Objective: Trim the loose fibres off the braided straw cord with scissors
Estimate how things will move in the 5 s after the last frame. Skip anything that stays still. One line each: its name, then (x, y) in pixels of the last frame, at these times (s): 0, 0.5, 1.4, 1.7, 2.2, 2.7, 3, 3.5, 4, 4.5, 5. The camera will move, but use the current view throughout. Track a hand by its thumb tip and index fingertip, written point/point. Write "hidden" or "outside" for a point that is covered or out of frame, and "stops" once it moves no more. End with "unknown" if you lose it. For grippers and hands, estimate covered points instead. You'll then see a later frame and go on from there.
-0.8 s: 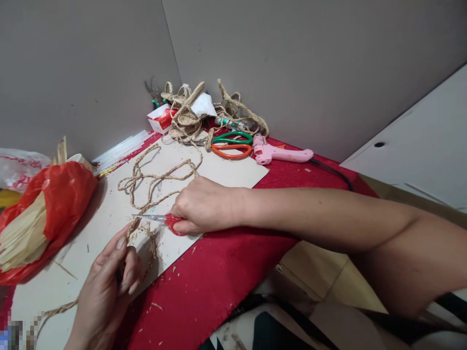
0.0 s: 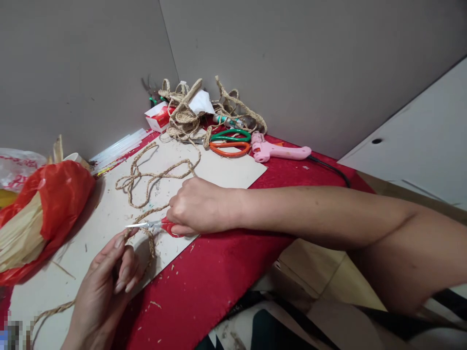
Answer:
small red-handled scissors: (158, 226) (147, 190) (148, 237) (143, 242) (149, 190) (151, 228) (150, 207) (144, 193) (151, 179) (152, 234) (151, 230)
long braided straw cord: (131, 227) (126, 226) (166, 261) (175, 263) (135, 239) (125, 238) (131, 236) (150, 239) (149, 239) (115, 237) (121, 235)
left hand: (130, 238)/(137, 234) (122, 240)/(129, 230) (169, 269)/(170, 258) (174, 274)/(180, 270) (138, 253)/(138, 242) (127, 246)/(125, 235) (135, 248)/(133, 230) (148, 254)/(154, 245) (147, 262)/(148, 251) (118, 244)/(120, 235) (126, 246)/(123, 238)
right hand: (173, 229)/(183, 221) (157, 205)/(163, 200) (169, 243)/(184, 240) (164, 250)/(178, 251) (157, 209)/(172, 209) (165, 236)/(174, 218) (157, 223)/(177, 222) (137, 220)/(159, 215) (144, 197)/(167, 199) (166, 246)/(175, 226) (164, 241)/(172, 219)

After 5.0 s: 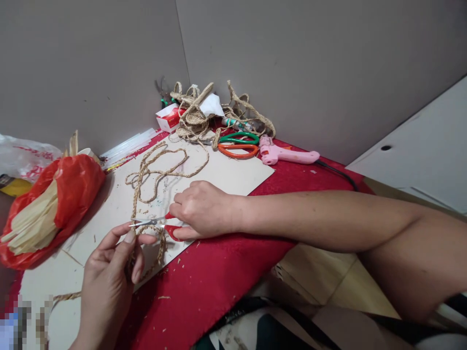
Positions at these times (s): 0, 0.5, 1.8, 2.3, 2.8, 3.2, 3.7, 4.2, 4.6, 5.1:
small red-handled scissors: (161, 223) (161, 222) (160, 220) (159, 210) (160, 211) (161, 215) (161, 213) (164, 214) (166, 212) (162, 213)
left hand: (138, 234)/(135, 227) (140, 233)/(138, 225) (132, 236)/(132, 223) (137, 236)/(131, 220) (142, 235)/(133, 220) (146, 236)/(133, 219) (145, 237)/(135, 218) (148, 234)/(139, 217) (148, 233)/(140, 217) (137, 232)/(128, 217)
right hand: (173, 233)/(181, 214) (172, 233)/(183, 219) (174, 229)/(180, 210) (170, 223)/(176, 203) (171, 223)/(177, 204) (171, 225)/(181, 214) (172, 222)/(180, 209) (175, 222)/(182, 212) (176, 219)/(184, 215) (175, 220)/(184, 210)

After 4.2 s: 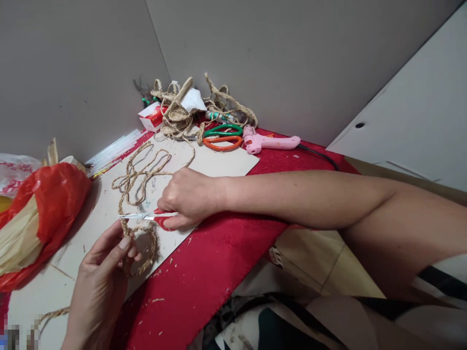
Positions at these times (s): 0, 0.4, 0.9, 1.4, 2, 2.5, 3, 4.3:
small red-handled scissors: (151, 216) (152, 214) (147, 216) (148, 221) (146, 216) (138, 203) (140, 215) (147, 216)
long braided straw cord: (124, 227) (125, 224) (117, 225) (121, 227) (117, 227) (123, 227) (144, 235) (130, 227)
left hand: (134, 238)/(125, 222) (133, 237)/(126, 222) (122, 238)/(112, 224) (126, 239)/(121, 231) (121, 238)/(118, 229) (127, 244)/(119, 228) (144, 248)/(136, 236) (128, 235)/(131, 229)
right hand: (162, 223)/(170, 212) (162, 220)/(172, 215) (160, 221)/(170, 209) (160, 227)/(168, 210) (159, 223)/(168, 213) (152, 213)/(153, 205) (156, 227)/(173, 217) (164, 226)/(179, 215)

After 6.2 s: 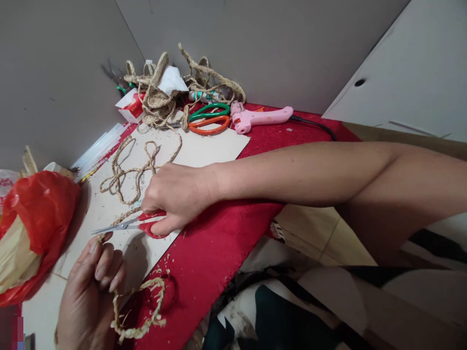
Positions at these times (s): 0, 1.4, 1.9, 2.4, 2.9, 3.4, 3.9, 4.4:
small red-handled scissors: (133, 224) (138, 215) (139, 225) (136, 216) (138, 224) (133, 219) stops
left hand: (105, 242)/(99, 258) (104, 242)/(113, 228) (109, 247)/(109, 235) (98, 245)/(106, 234) (110, 244)/(110, 236) (103, 243)/(110, 232) stops
right hand: (152, 228)/(163, 219) (156, 223)/(167, 209) (159, 226)/(173, 220) (153, 222)/(166, 209) (154, 229)/(166, 216) (150, 222)/(162, 213) (150, 223)/(160, 206) (149, 228)/(161, 208)

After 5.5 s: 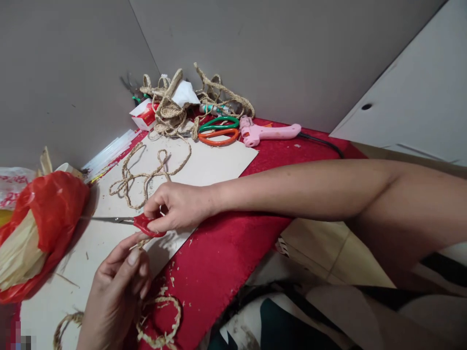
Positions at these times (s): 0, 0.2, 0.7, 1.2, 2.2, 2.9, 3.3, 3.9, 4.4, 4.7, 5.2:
small red-handled scissors: (131, 221) (134, 218) (141, 185) (149, 226) (155, 230) (158, 230) (147, 221) (152, 225) (155, 231) (157, 232) (134, 203)
long braided straw cord: (140, 244) (151, 241) (139, 240) (123, 236) (127, 237) (131, 236) (132, 234) (134, 242) (129, 241) (130, 241) (135, 237)
left hand: (142, 250)/(142, 237) (148, 252)/(146, 243) (134, 247)/(142, 244) (120, 245)/(125, 238) (127, 245)/(130, 238) (131, 245)/(132, 239) (127, 247)/(129, 235) (135, 246)/(139, 245) (128, 244)/(132, 241) (130, 248)/(131, 240) (137, 247)/(130, 235)
right hand: (148, 228)/(162, 230) (154, 221)/(167, 218) (152, 195)/(162, 194) (166, 234)/(179, 222) (170, 236)/(179, 222) (171, 232)/(178, 223) (161, 228)/(173, 223) (168, 233)/(178, 221) (170, 237)/(180, 221) (172, 239)/(182, 225) (147, 221)/(157, 222)

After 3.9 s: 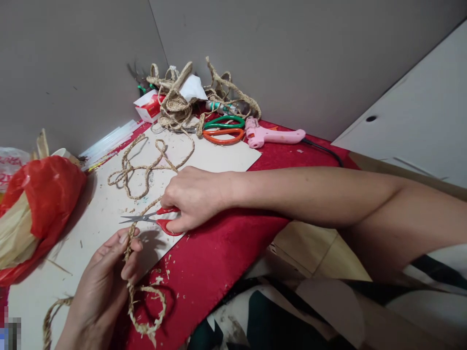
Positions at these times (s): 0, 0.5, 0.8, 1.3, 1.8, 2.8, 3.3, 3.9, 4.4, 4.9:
small red-handled scissors: (152, 217) (154, 223) (156, 224) (136, 194) (132, 193) (154, 226) (153, 219) (154, 218) (152, 219) (145, 213)
long braided straw cord: (132, 232) (127, 232) (129, 232) (134, 227) (148, 233) (131, 232) (123, 228) (125, 227) (127, 228) (120, 225)
left hand: (134, 237)/(137, 236) (126, 235)/(130, 231) (128, 238)/(130, 230) (135, 237)/(128, 226) (150, 247)/(148, 240) (138, 236)/(134, 236) (132, 233)/(129, 236) (131, 235)/(125, 230) (133, 236)/(126, 230) (126, 235)/(121, 228)
right hand: (168, 226)/(177, 215) (170, 230)/(180, 215) (171, 232)/(182, 219) (148, 212)/(158, 214) (144, 211)/(143, 207) (169, 228)/(176, 212) (167, 224)/(175, 214) (169, 220)/(176, 211) (168, 225)/(176, 208) (163, 220)/(172, 210)

